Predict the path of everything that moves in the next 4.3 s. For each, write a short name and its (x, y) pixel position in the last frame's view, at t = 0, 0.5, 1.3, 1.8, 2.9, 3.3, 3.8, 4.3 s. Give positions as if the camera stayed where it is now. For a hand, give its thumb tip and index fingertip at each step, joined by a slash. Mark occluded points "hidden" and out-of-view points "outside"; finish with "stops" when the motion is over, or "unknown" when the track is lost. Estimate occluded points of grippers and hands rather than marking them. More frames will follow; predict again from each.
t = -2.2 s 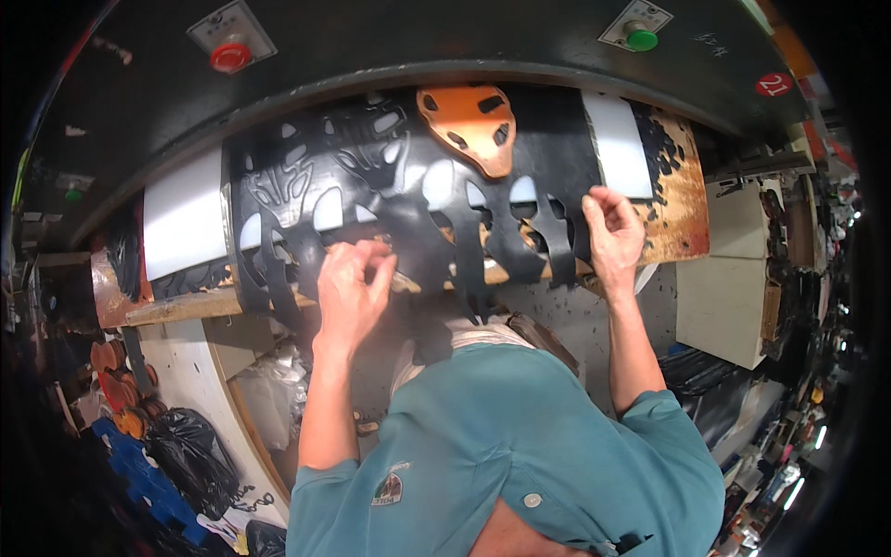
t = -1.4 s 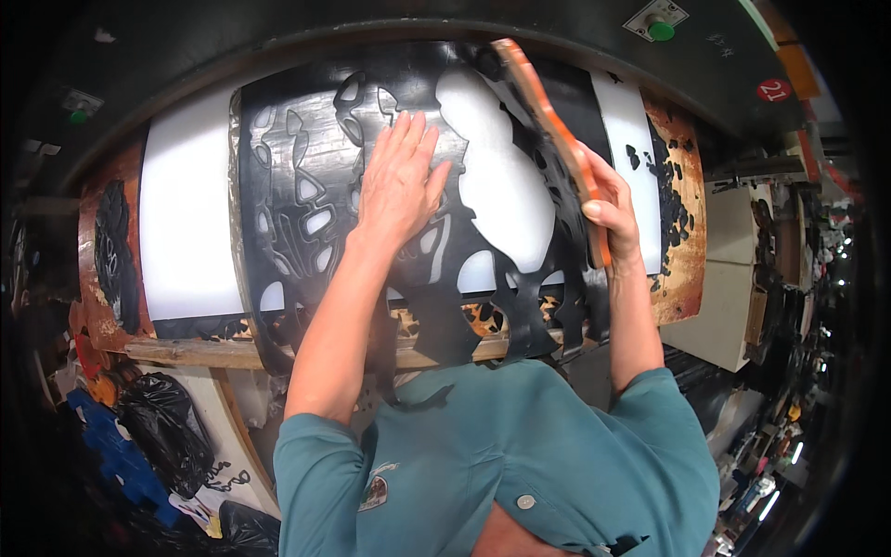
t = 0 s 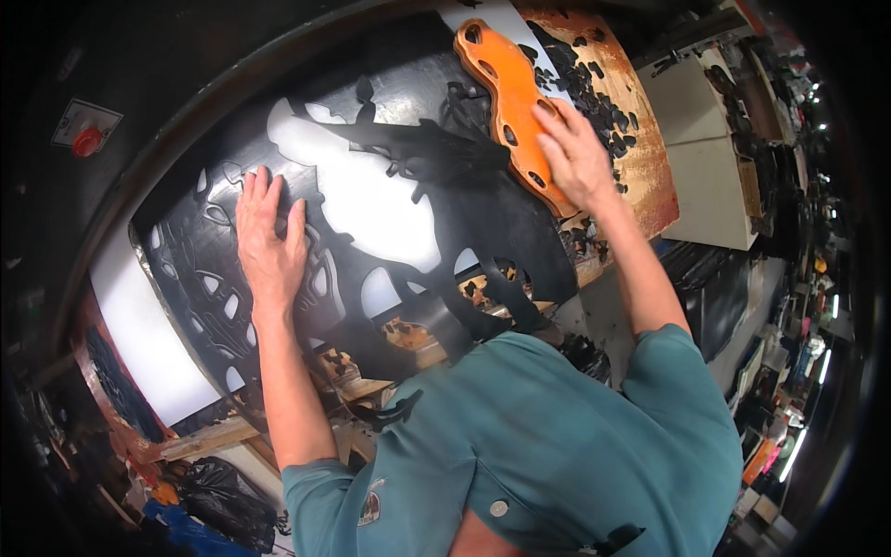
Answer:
orange cutting die: (518, 114) (514, 119) (514, 117) (515, 119) (509, 109) (523, 104) (549, 112) (432, 126)
black cut-out shoe upper: (425, 153) (425, 153) (382, 200) (261, 280) (275, 256) stops
left hand: (297, 205)/(277, 176) (393, 161)/(370, 112) (404, 219)/(380, 212) (212, 290)/(205, 280) (450, 206)/(441, 159) (490, 183)/(482, 141) (479, 254)/(487, 222) (366, 187)/(349, 151)
right hand: (543, 140)/(544, 109) (554, 142)/(558, 119) (530, 149)/(548, 107) (570, 116)/(563, 103) (509, 186)/(530, 116) (528, 179)/(546, 109) (552, 168)/(558, 109) (461, 206)/(458, 132)

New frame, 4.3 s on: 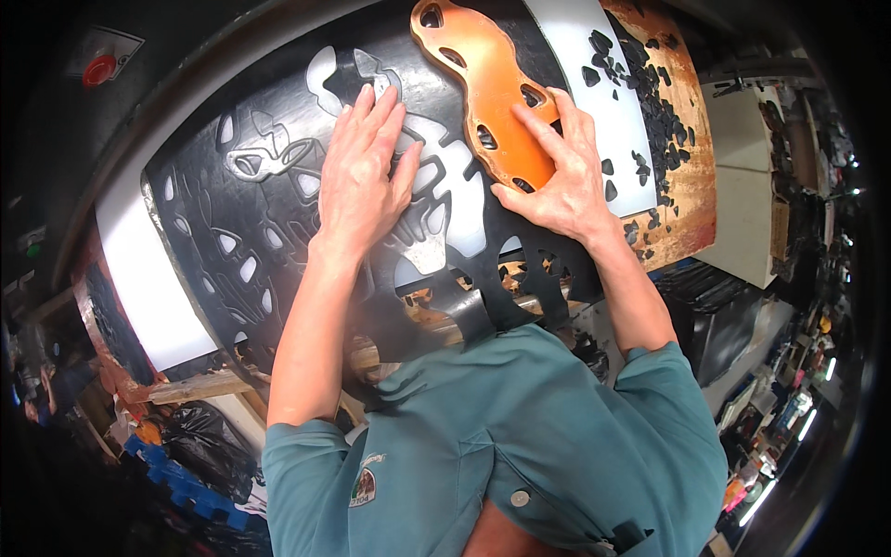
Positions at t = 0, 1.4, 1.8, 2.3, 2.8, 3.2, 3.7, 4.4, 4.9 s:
orange cutting die: (491, 95) (496, 98) (518, 160) (518, 160) (518, 160) (518, 160) (520, 232) (674, 272) (623, 317)
black sheet with cut-out holes: (379, 223) (384, 219) (385, 240) (401, 245) (396, 242) (407, 293) (429, 350) stops
black cut-out shoe upper: hidden hidden hidden hidden hidden hidden hidden (581, 322) (555, 321)
sliding wooden tray with white cutting board: (390, 202) (391, 183) (392, 196) (406, 187) (401, 188) (408, 215) (413, 267) stops
left hand: (411, 147)/(400, 105) (469, 313)/(468, 314) (461, 293)/(451, 296) (451, 280)/(438, 285) (451, 284)/(436, 290) (490, 369)/(481, 369) (478, 310)/(464, 284) (543, 349)/(503, 305) (535, 350)/(538, 353)
right hand: (510, 185)/(523, 108) (507, 167)/(547, 113) (616, 160)/(619, 163) (562, 244)/(563, 240) (553, 254)/(553, 249) (579, 320)/(583, 305) (537, 344)/(551, 289) (681, 364)/(667, 308) (644, 407)/(627, 336)

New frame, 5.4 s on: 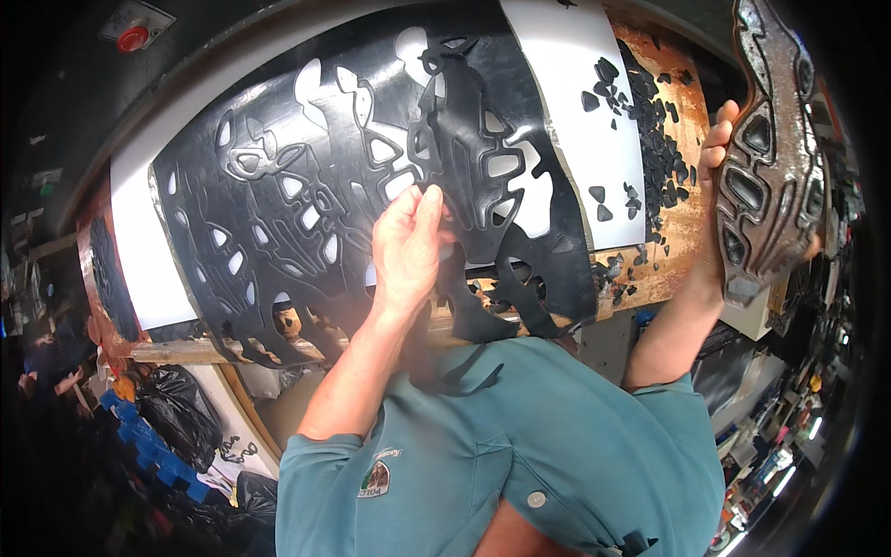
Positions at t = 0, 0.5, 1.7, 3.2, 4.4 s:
orange cutting die: (768, 153) (653, 129) (596, 146) stops
black cut-out shoe upper: (466, 139) (471, 154) (434, 151) (214, 82) (221, 260)
left hand: (436, 190)/(447, 209) (443, 183)/(457, 203) (443, 207)/(447, 203) (254, 333)/(248, 317) (230, 272)/(241, 268)
right hand: (804, 234)/(732, 106) (645, 164)/(647, 134) (459, 202)/(445, 187) (164, 73)/(119, 71) (224, 249)/(245, 263)

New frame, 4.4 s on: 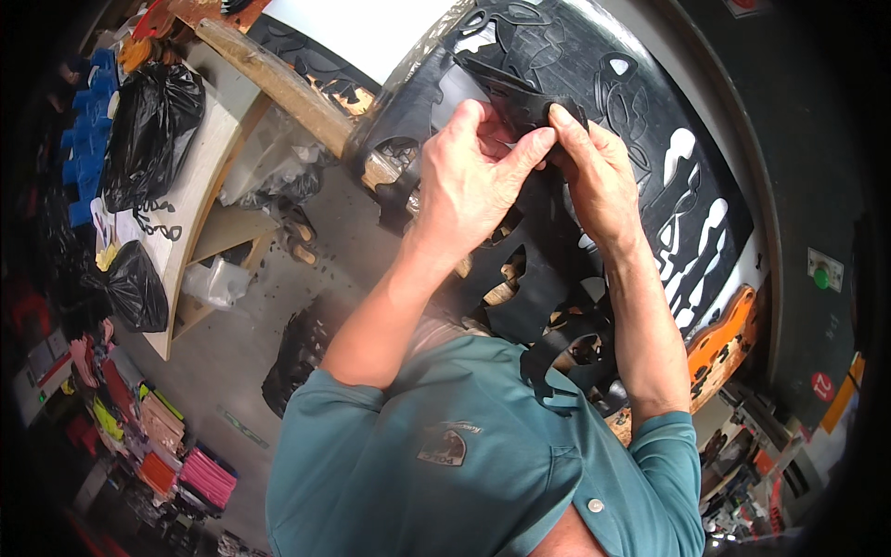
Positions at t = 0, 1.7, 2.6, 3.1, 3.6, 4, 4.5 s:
black cut-out shoe upper: (613, 118) (613, 118) hidden hidden (607, 163) (613, 152) (650, 167)
black cut-out shoe upper: (515, 97) (803, 263) (576, 183) (572, 185) (605, 162) (611, 152) (647, 166)
left hand: (547, 132)/(512, 125) (333, 81)/(370, 78) (500, 233)/(498, 231) (492, 228)/(495, 226) (630, 256)/(578, 209) (630, 221)/(594, 192) (491, 115)/(505, 144)
right hand: (558, 109)/(532, 134) (826, 298)/(822, 278) (550, 265)/(552, 229) (576, 235)/(574, 214) (656, 213)/(628, 208) (649, 216)/(613, 209) (722, 220)/(702, 207)

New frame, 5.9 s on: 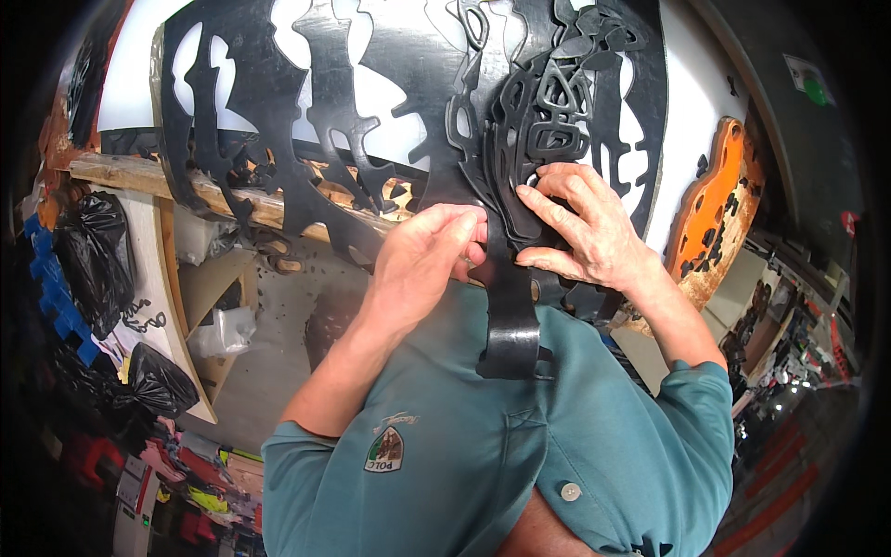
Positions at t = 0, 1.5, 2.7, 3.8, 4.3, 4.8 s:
black sheet with cut-out holes: (425, 139) (425, 139) (425, 139) (412, 88) (416, 123) (471, 172)
black cut-out shoe upper: (543, 125) (643, 82) (226, 54) (95, 50) stops
black cut-out shoe upper: (543, 125) (643, 82) (226, 54) (95, 50) stops
left hand: (469, 217)/(484, 220) (291, 81)/(330, 101) (129, 88)/(201, 55) (117, 39)/(110, 39) (281, 66)/(265, 23) (315, 191)/(297, 194)
right hand: (524, 255)/(521, 186) (752, 147)/(734, 117) (552, 51)/(547, 27) (540, 73)/(556, 33) (479, 141)/(532, 89) (570, 223)/(638, 192)

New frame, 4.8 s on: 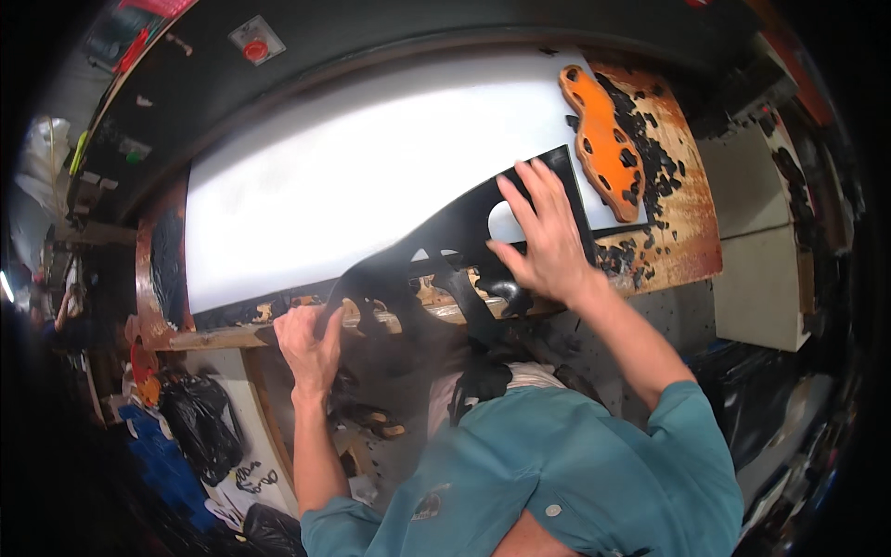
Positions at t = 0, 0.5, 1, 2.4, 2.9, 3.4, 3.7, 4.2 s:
black sheet with cut-out holes: (445, 265) (457, 335) (488, 426) (727, 541) outside (537, 474) stops
left hand: (338, 311)/(326, 314) (378, 368)/(364, 368) (449, 435)/(440, 427) unknown
right hand: (501, 245)/(505, 187) (542, 317)/(546, 304) (530, 460)/(533, 461) unknown

